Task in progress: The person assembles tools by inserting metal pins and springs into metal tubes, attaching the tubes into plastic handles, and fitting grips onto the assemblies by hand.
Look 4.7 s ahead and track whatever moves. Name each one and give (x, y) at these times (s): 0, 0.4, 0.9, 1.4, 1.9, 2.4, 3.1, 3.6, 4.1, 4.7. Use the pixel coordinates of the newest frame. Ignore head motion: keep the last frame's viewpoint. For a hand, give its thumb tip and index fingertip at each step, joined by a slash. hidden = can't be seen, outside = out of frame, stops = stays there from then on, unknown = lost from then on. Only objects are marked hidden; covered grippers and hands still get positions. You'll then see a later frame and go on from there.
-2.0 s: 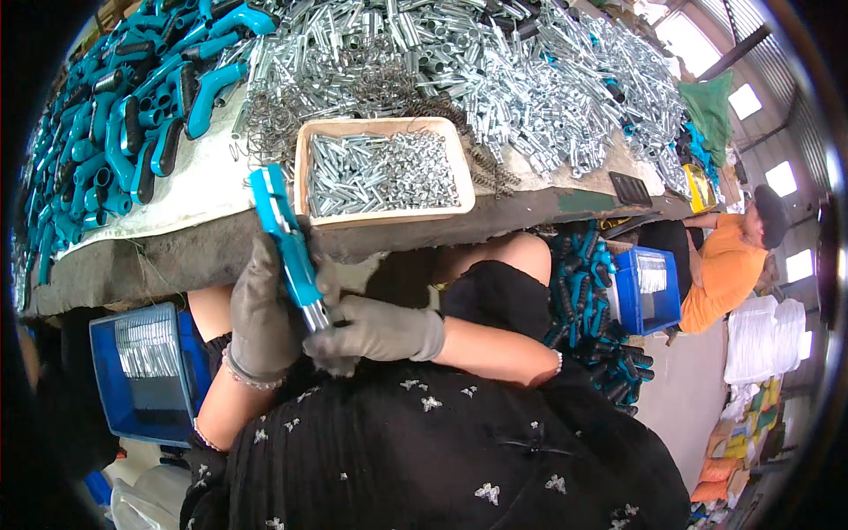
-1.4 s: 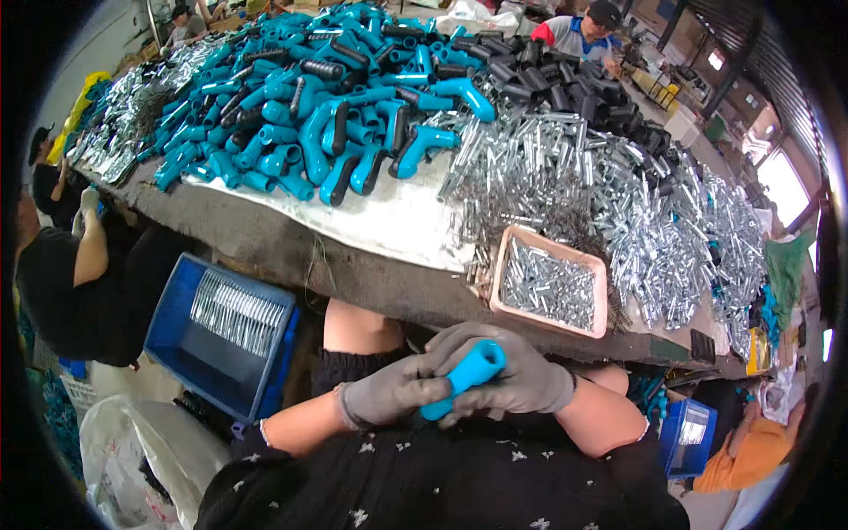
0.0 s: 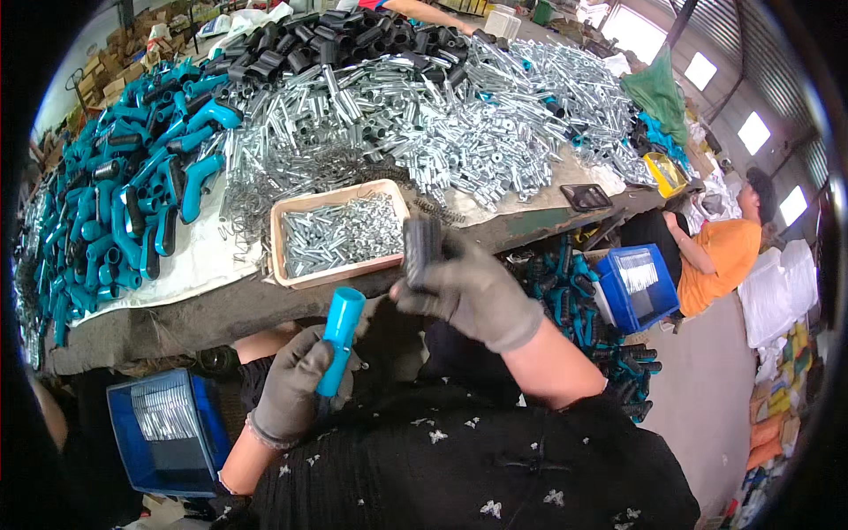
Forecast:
teal tool housing with metal tube: (339, 338) (387, 340) (404, 341) (369, 321) (361, 355) (321, 368) (212, 376) (259, 382) (328, 396) (374, 365)
black ribbed grip sleeve: (423, 252) (431, 291) (414, 323) (371, 301) (378, 350) (344, 355) (214, 367) (267, 365) (346, 382) (411, 355)
coil spring: hidden hidden hidden hidden (415, 328) (317, 336) (215, 337) (275, 334) hidden hidden
teal pistol-grip handle: (196, 179) (196, 179) (196, 179) (196, 179) (196, 179) (196, 179) (198, 189) (262, 265) (397, 323) (501, 309)
left hand: (320, 343)/(347, 340) (375, 343)/(383, 354) (386, 329)/(425, 320) (371, 305)/(385, 314) (378, 366)/(376, 341) (350, 383)/(336, 329) (211, 378)/(223, 360) (275, 386)/(274, 361) (359, 406)/(340, 361) (387, 366)/(384, 349)
right hand: (425, 269)/(406, 237) (425, 330)/(409, 257) (425, 332)/(404, 286) (466, 222)/(464, 211) (436, 335)/(424, 318) (375, 341)/(369, 328) (209, 168)/(183, 174) (268, 290)/(245, 233) (406, 354)/(410, 258) (514, 301)/(481, 259)

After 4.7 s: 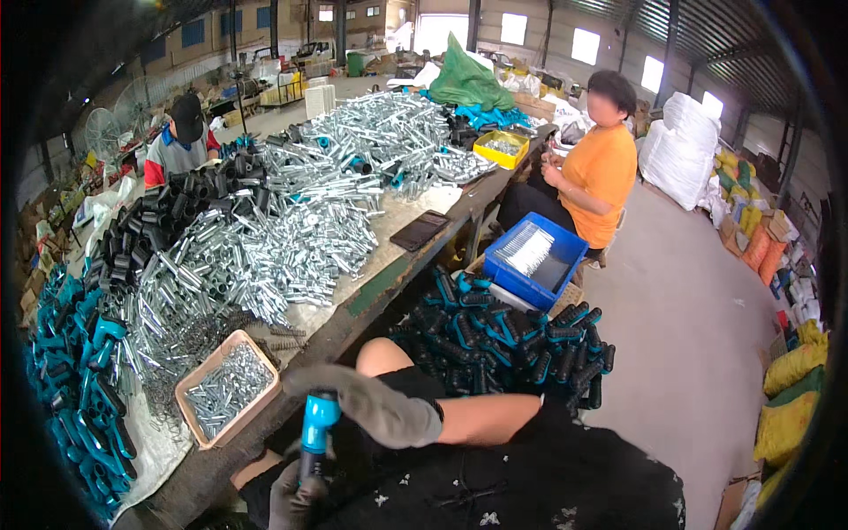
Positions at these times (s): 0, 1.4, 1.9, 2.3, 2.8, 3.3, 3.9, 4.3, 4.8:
teal tool housing with metal tube: (309, 480) hidden (288, 493) (253, 496) (260, 501) (275, 514) stops
black ribbed grip sleeve: (311, 464) (265, 491) (268, 467) (224, 521) (230, 522) outside outside outside outside
teal pistol-grip handle: (319, 411) (275, 446) (249, 413) outside outside outside outside outside outside
small metal nozzle tip: hidden hidden hidden hidden (299, 464) (322, 464) (329, 459) (312, 470) (318, 472)
left hand: (315, 476)/(312, 463) (293, 502)/(287, 477) (292, 484)/(305, 476) (248, 509)/(259, 485) (237, 504)/(257, 480) (268, 520)/(278, 494) (268, 513)/(278, 489) (258, 521)/(271, 495) (260, 520)/(271, 495)
right hand: (336, 396)/(297, 376) (317, 439)/(284, 436) (244, 413)/(235, 394) (284, 310)/(290, 302) (304, 473)/(291, 460) (315, 475)/(313, 464) (316, 463)/(326, 461) (304, 476)/(316, 469) (312, 483)/(317, 473)

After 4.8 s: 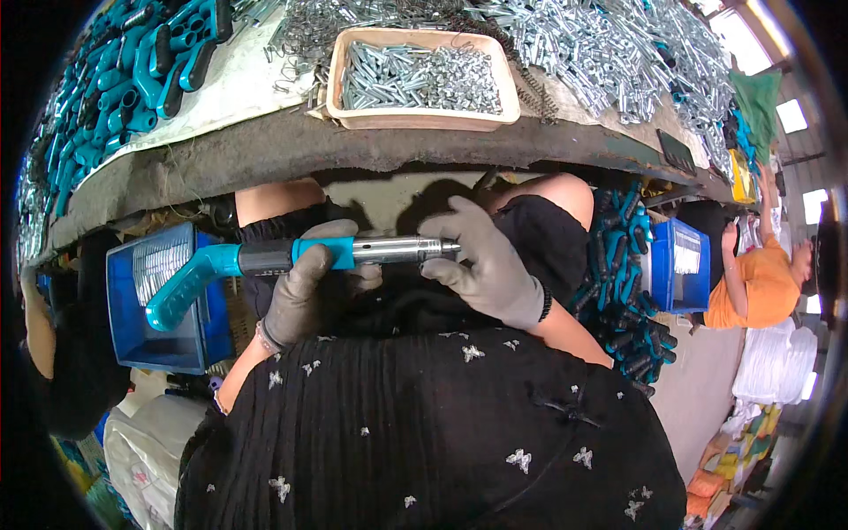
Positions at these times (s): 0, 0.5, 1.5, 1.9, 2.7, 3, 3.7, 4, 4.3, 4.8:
teal tool housing with metal tube: (331, 252) (389, 225) hidden hidden (394, 244) (360, 253) (649, 380) hidden hidden hidden
black ribbed grip sleeve: (265, 258) (409, 219) hidden hidden (438, 242) (426, 246) (665, 390) hidden hidden hidden
teal pistol-grip handle: (189, 278) (475, 218) hidden hidden (513, 238) (526, 240) (690, 415) (578, 381) (566, 383) (566, 378)
small metal nozzle tip: (444, 246) hidden hidden hidden hidden (299, 262) hidden hidden hidden hidden
left hand: (313, 251)/(347, 225) (392, 239)/(387, 208) (401, 249)/(406, 225) (426, 245)/(421, 231) (394, 254)/(388, 232) (326, 273)/(319, 203) (375, 242)/(389, 213) (379, 242)/(392, 213) (381, 260)/(397, 231) (386, 269)/(393, 237)
right hand: (425, 253)/(436, 245) (457, 225)/(451, 201) (420, 250)/(425, 247) (406, 240)/(412, 235) (522, 280)/(520, 244) (533, 285)/(531, 234) (683, 435)/(702, 413) (579, 389)/(595, 375) (568, 387)/(585, 373) (568, 382)/(582, 361)

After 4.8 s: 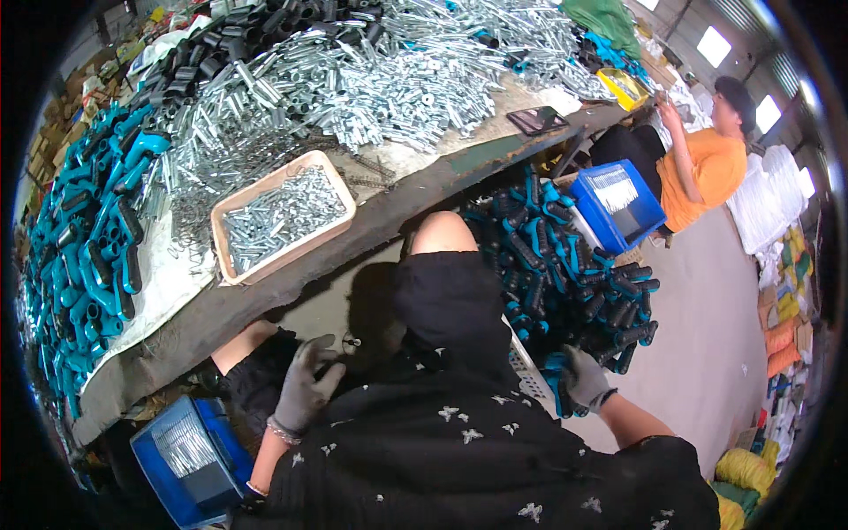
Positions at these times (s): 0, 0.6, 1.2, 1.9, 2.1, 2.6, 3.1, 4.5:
long metal plunger shaft: hidden hidden hidden (297, 212) (240, 307) (293, 353) (292, 355) (268, 378)
short metal tube sleeve: hidden hidden hidden (154, 239) (241, 334) (286, 373) (276, 366) (278, 351)
left hand: (342, 370)/(335, 343) (340, 378)/(332, 349) (156, 311)/(159, 297) (160, 241)/(154, 228) (249, 346)/(233, 316) (297, 399)/(281, 365) (301, 366)/(285, 354) (261, 369)/(266, 367)
right hand: (565, 371)/(567, 347) (545, 379)/(537, 359) (328, 123)/(315, 123) (348, 172)/(342, 175) (269, 286)/(269, 272) (297, 349)/(284, 340) (266, 208)/(288, 181) (319, 88)/(330, 106)

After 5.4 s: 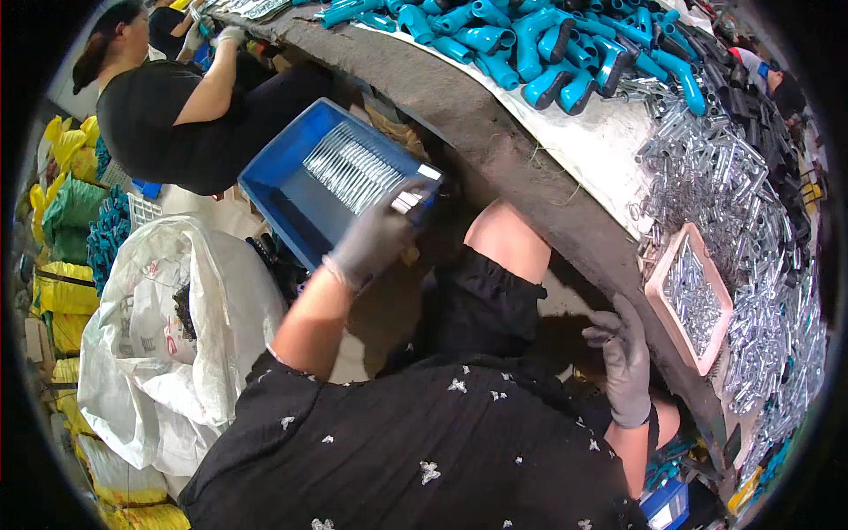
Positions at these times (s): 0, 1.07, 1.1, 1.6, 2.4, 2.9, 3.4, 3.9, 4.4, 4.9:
long metal plunger shaft: (405, 201) (516, 285) (533, 294) (575, 368) (568, 391) (573, 388) (530, 349) (491, 294) (529, 348) (564, 379)
short metal tube sleeve: (424, 179) (545, 275) (562, 285) (597, 374) (589, 397) (592, 393) (556, 344) (516, 289) (557, 348) (596, 377)
thin metal pin: hidden (544, 325) (555, 332) (631, 424) (603, 403) (605, 395) (580, 341) (542, 285) (581, 348) (620, 376)
teal tubular tool housing: hidden hidden hidden hidden hidden hidden hidden hidden (724, 333) (657, 412)
left hand: (417, 236)/(432, 211) (506, 314)/(518, 302) (521, 332)/(537, 320) (568, 381)/(581, 363) (556, 400)/(572, 380) (563, 398)/(572, 378) (520, 357)/(531, 342) (481, 296)/(488, 288) (521, 346)/(530, 340) (579, 358)/(575, 365)
right hand: (607, 348)/(609, 303) (547, 340)/(549, 318) (542, 343)/(542, 322) (637, 438)/(637, 436) (614, 396)/(603, 400) (614, 394)/(608, 395) (706, 264)/(704, 253) (582, 54)/(580, 37) (736, 333)/(745, 318) (662, 429)/(669, 402)

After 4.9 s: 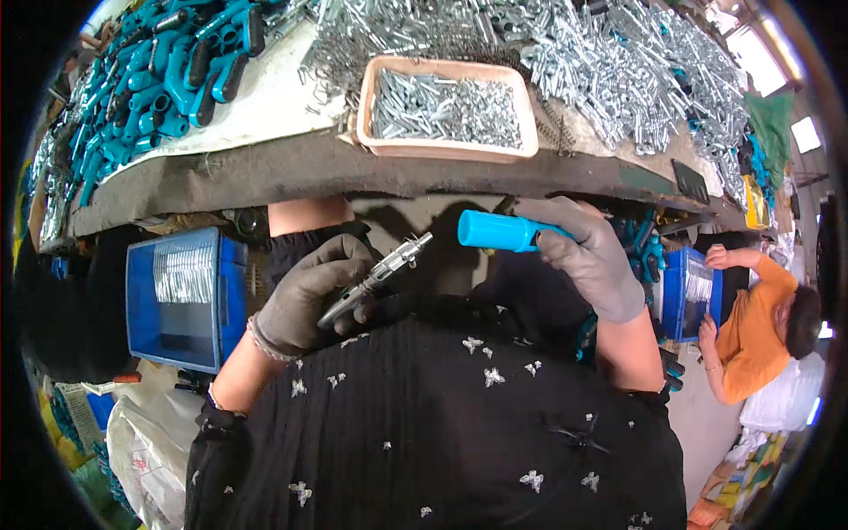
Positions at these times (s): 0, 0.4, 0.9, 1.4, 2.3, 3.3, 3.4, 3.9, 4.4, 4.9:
long metal plunger shaft: (360, 290) (390, 304) hidden hidden (333, 300) hidden hidden hidden (368, 293) (282, 273)
short metal tube sleeve: (396, 261) (430, 286) hidden hidden hidden hidden hidden hidden hidden hidden
teal tubular tool housing: (510, 232) (482, 268) (416, 278) (383, 233) (380, 236) (378, 255) (391, 264) (396, 278) (417, 220) (276, 196)
left hand: (354, 262)/(361, 270) (414, 263)/(416, 275) (399, 273)/(410, 264) (370, 250)/(392, 245) (366, 246)/(389, 245) (376, 267)/(392, 248) (378, 285)/(393, 260) (399, 308)/(410, 283) (379, 191)/(426, 250) (253, 193)/(298, 222)
right hand: (533, 243)/(520, 210) (505, 265)/(493, 246) (427, 274)/(429, 259) (380, 135)/(379, 107) (442, 120)/(431, 109) (399, 254)/(393, 235) (404, 255)/(399, 226) (424, 282)/(407, 262) (427, 256)/(418, 171) (448, 137)/(429, 133)

